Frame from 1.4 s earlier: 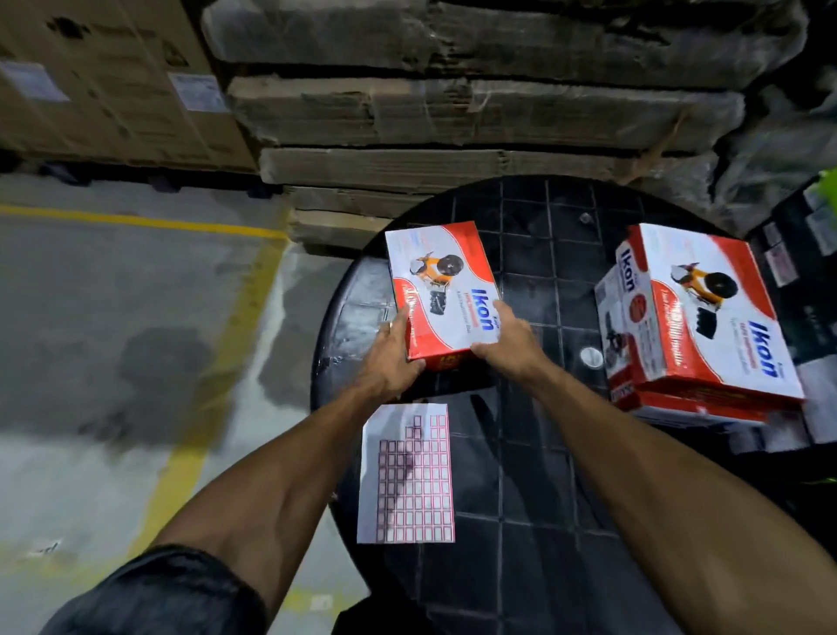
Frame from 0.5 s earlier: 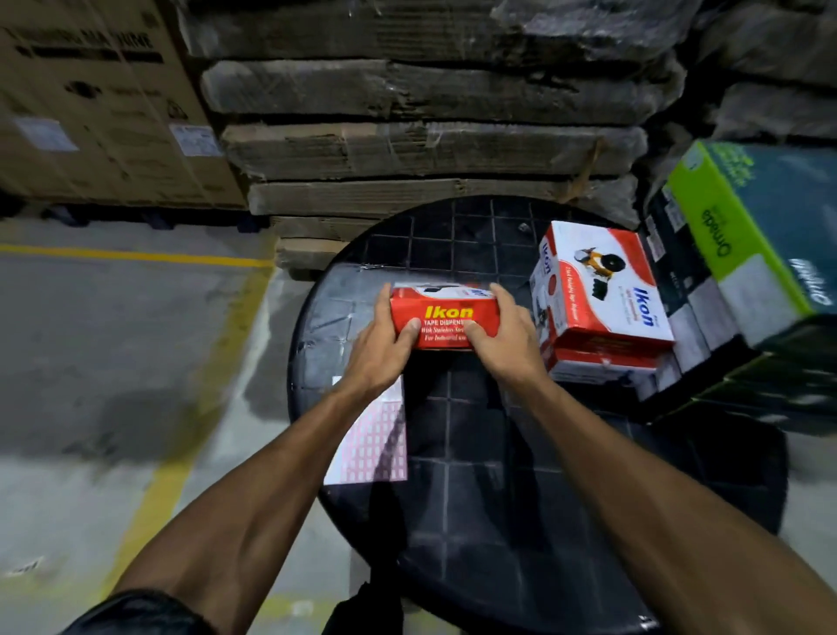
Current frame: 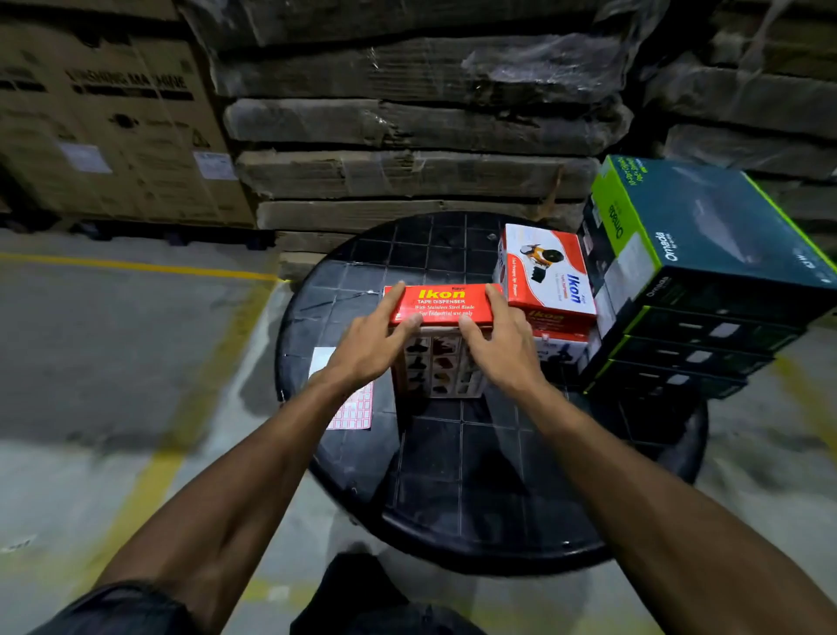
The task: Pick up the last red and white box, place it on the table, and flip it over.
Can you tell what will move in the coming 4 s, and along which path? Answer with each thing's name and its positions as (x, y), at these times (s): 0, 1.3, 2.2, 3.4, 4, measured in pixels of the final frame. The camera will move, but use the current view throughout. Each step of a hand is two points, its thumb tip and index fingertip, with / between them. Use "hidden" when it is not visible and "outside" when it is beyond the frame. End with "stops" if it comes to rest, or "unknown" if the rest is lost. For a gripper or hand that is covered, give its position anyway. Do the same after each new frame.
red and white Ikon tape dispenser box: (441, 338) (445, 346) (444, 349) (394, 337) (387, 326)
left hand: (418, 314)/(400, 279) (421, 328)/(422, 310) (433, 339)/(437, 278) (318, 345)/(333, 357) (316, 334)/(326, 345)
right hand: (465, 313)/(493, 280) (462, 324)/(483, 302) (463, 341)/(471, 327) (445, 351)/(460, 336) (440, 337)/(456, 322)

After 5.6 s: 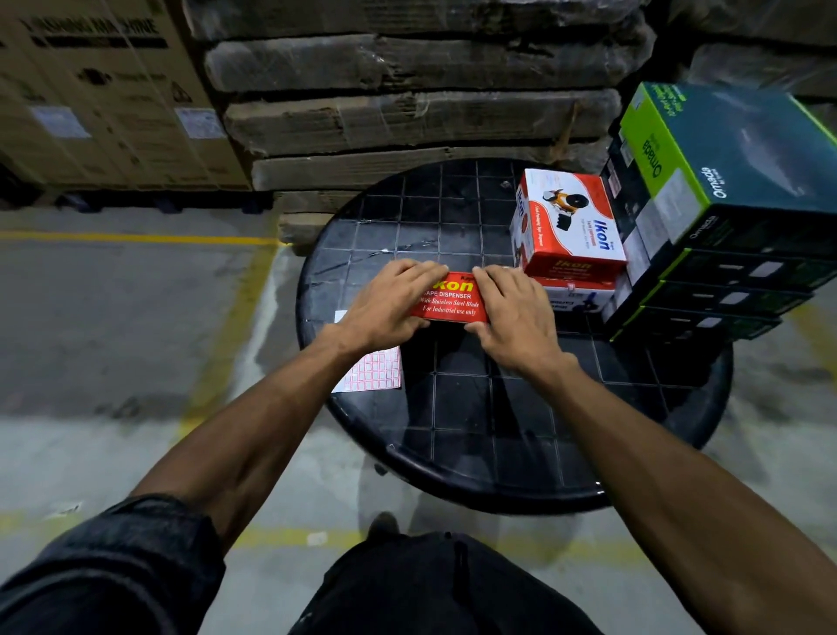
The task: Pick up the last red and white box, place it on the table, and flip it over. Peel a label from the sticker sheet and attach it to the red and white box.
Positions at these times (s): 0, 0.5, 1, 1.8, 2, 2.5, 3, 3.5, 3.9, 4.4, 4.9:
red and white Ikon tape dispenser box: (449, 300) (464, 314) (469, 340) (473, 340) (473, 340) (473, 340) (473, 340) (473, 340) (473, 340) (473, 340) (466, 340)
small red-bordered label sticker: hidden hidden hidden hidden hidden hidden hidden hidden (369, 315) (406, 321) hidden
left hand: (427, 323)/(441, 263) (435, 370)/(451, 322) (438, 408)/(445, 376) (348, 350)/(343, 337) (348, 343)/(344, 320) (345, 352)/(344, 327) (345, 352)/(342, 324) (346, 353)/(343, 326) (343, 354)/(341, 329) (343, 352)/(340, 331) (427, 398)/(423, 371)
right hand: (464, 321)/(479, 261) (484, 378)/(494, 328) (498, 414)/(494, 386) (386, 340)/(388, 338) (371, 325)/(376, 314) (361, 329)/(364, 319) (358, 332)/(363, 327) (364, 328)/(364, 326) (369, 308)/(368, 314) (410, 316)/(408, 321) (508, 381)/(512, 350)

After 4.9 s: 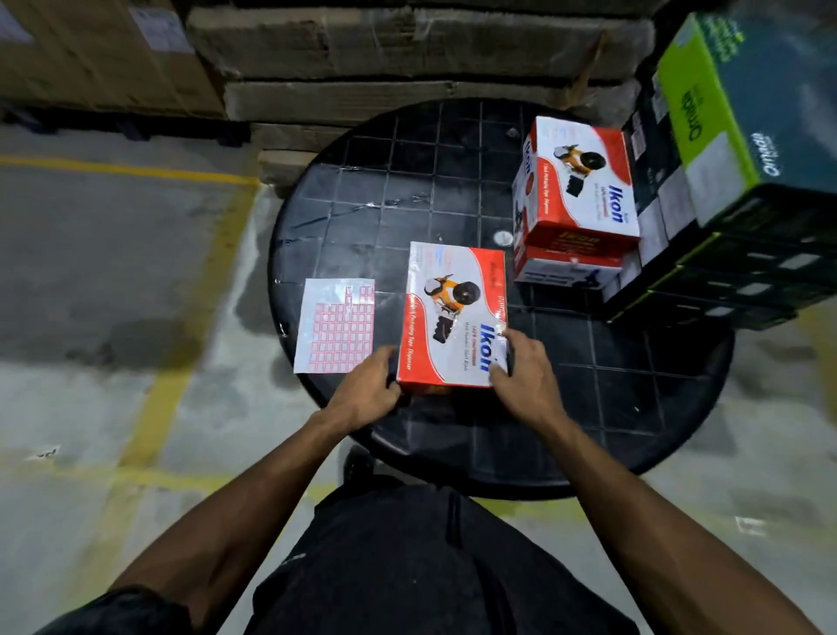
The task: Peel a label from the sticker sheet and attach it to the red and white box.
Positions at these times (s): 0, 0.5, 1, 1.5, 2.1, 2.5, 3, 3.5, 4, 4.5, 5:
red and white Ikon tape dispenser box: (454, 316) (458, 313) (454, 287) (450, 294) stops
left hand: (406, 382)/(403, 350) (426, 370)/(415, 329) (419, 294)/(386, 234) (426, 276)/(426, 230) (424, 263)/(425, 217) (425, 271)/(430, 241) (435, 263)/(437, 236) (444, 268)/(452, 223) (444, 263)/(454, 223) (445, 257)/(453, 220) (445, 254)/(453, 215)
right hand: (495, 367)/(503, 333) (499, 365)/(534, 299) (499, 274)/(559, 212) (495, 257)/(546, 202) (480, 272)/(503, 213) (480, 267)/(503, 217) (478, 270)/(502, 223) (480, 274)/(501, 228) (474, 272)/(471, 255) (454, 263)/(464, 252) (452, 260)/(461, 250)

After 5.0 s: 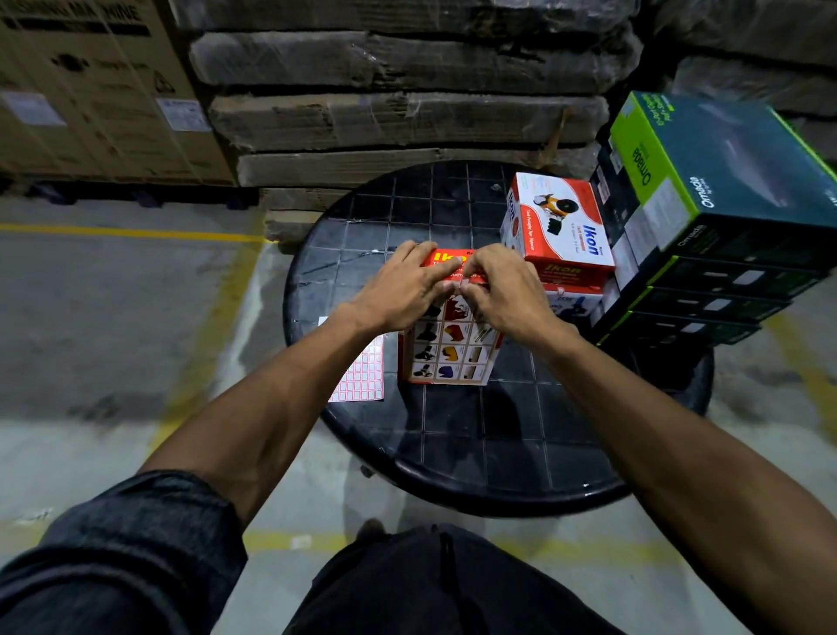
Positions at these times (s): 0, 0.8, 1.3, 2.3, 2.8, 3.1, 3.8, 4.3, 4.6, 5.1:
right hand: (457, 285)/(465, 275) (459, 281)/(467, 262) (459, 276)/(468, 257) (459, 279)/(469, 271) (457, 282)/(458, 282) (456, 288)/(464, 275) (469, 292)/(475, 282) (470, 301)/(472, 280) (469, 301)/(471, 277) (477, 306)/(500, 248)

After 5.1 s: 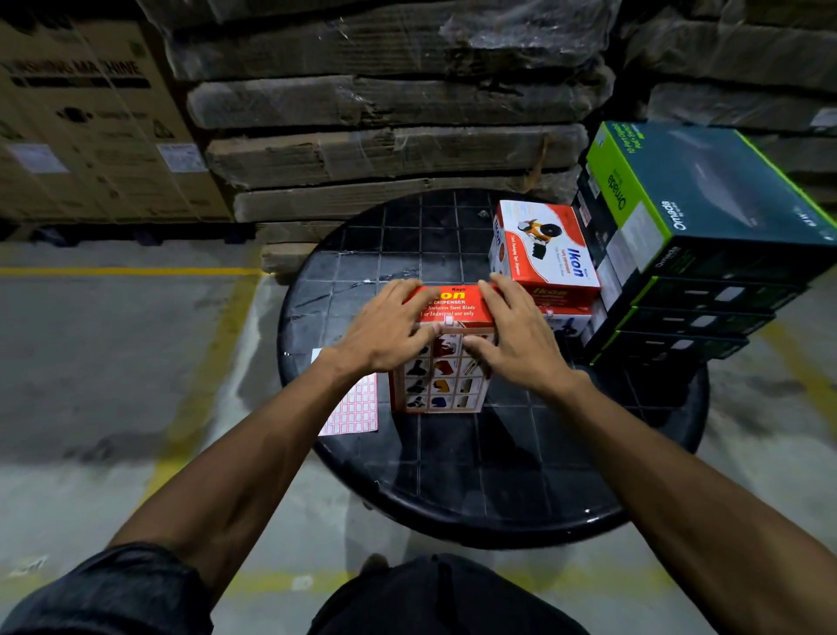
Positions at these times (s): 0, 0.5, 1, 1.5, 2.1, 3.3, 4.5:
left hand: (442, 322)/(434, 285) (452, 330)/(433, 278) (451, 328)/(434, 282) (446, 325)/(442, 319) (446, 325)/(441, 319) (443, 334)/(431, 303) (441, 346)/(432, 294)
right hand: (463, 335)/(482, 277) (454, 340)/(468, 280) (453, 336)/(469, 278) (454, 332)/(471, 278) (454, 334)/(472, 281) (453, 343)/(472, 277) (445, 327)/(462, 290)

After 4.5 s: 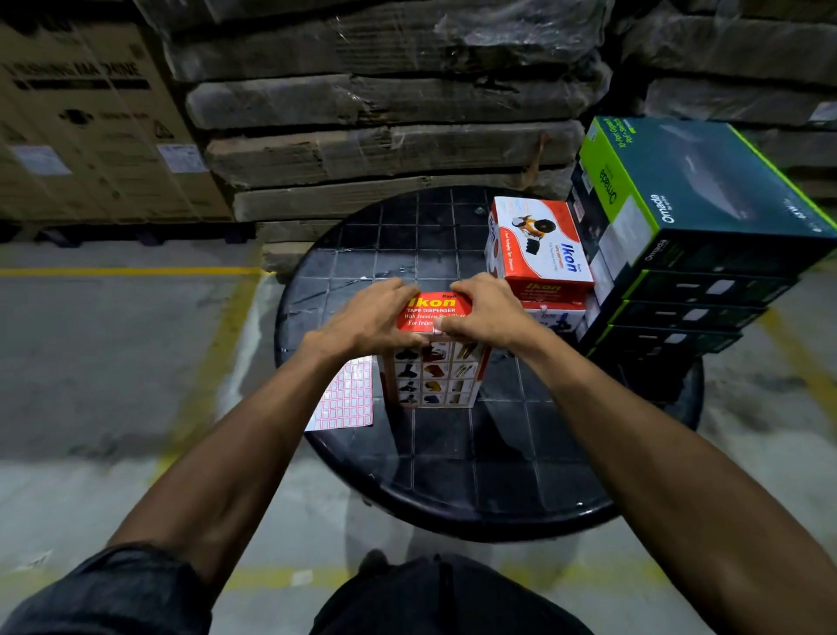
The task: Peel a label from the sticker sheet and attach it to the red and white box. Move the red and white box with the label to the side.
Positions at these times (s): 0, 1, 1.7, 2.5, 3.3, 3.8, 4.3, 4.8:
red and white Ikon tape dispenser box: (434, 347) (434, 349) (436, 331) (436, 361) stops
small red-bordered label sticker: (437, 325) (435, 326) (434, 357) hidden hidden hidden hidden hidden
left hand: (431, 339)/(422, 289) (431, 340)/(423, 288) (431, 356)/(419, 311) (430, 448)/(420, 398) (433, 444)/(424, 392) (428, 444)/(424, 393) (418, 429)/(417, 383) (426, 367)/(413, 347)
right hand: (434, 321)/(453, 285) (428, 329)/(448, 297) (467, 327)/(468, 312) (476, 429)/(469, 401) (468, 425)/(457, 391) (468, 426)/(456, 388) (466, 424)/(463, 399) (453, 380)/(471, 351)

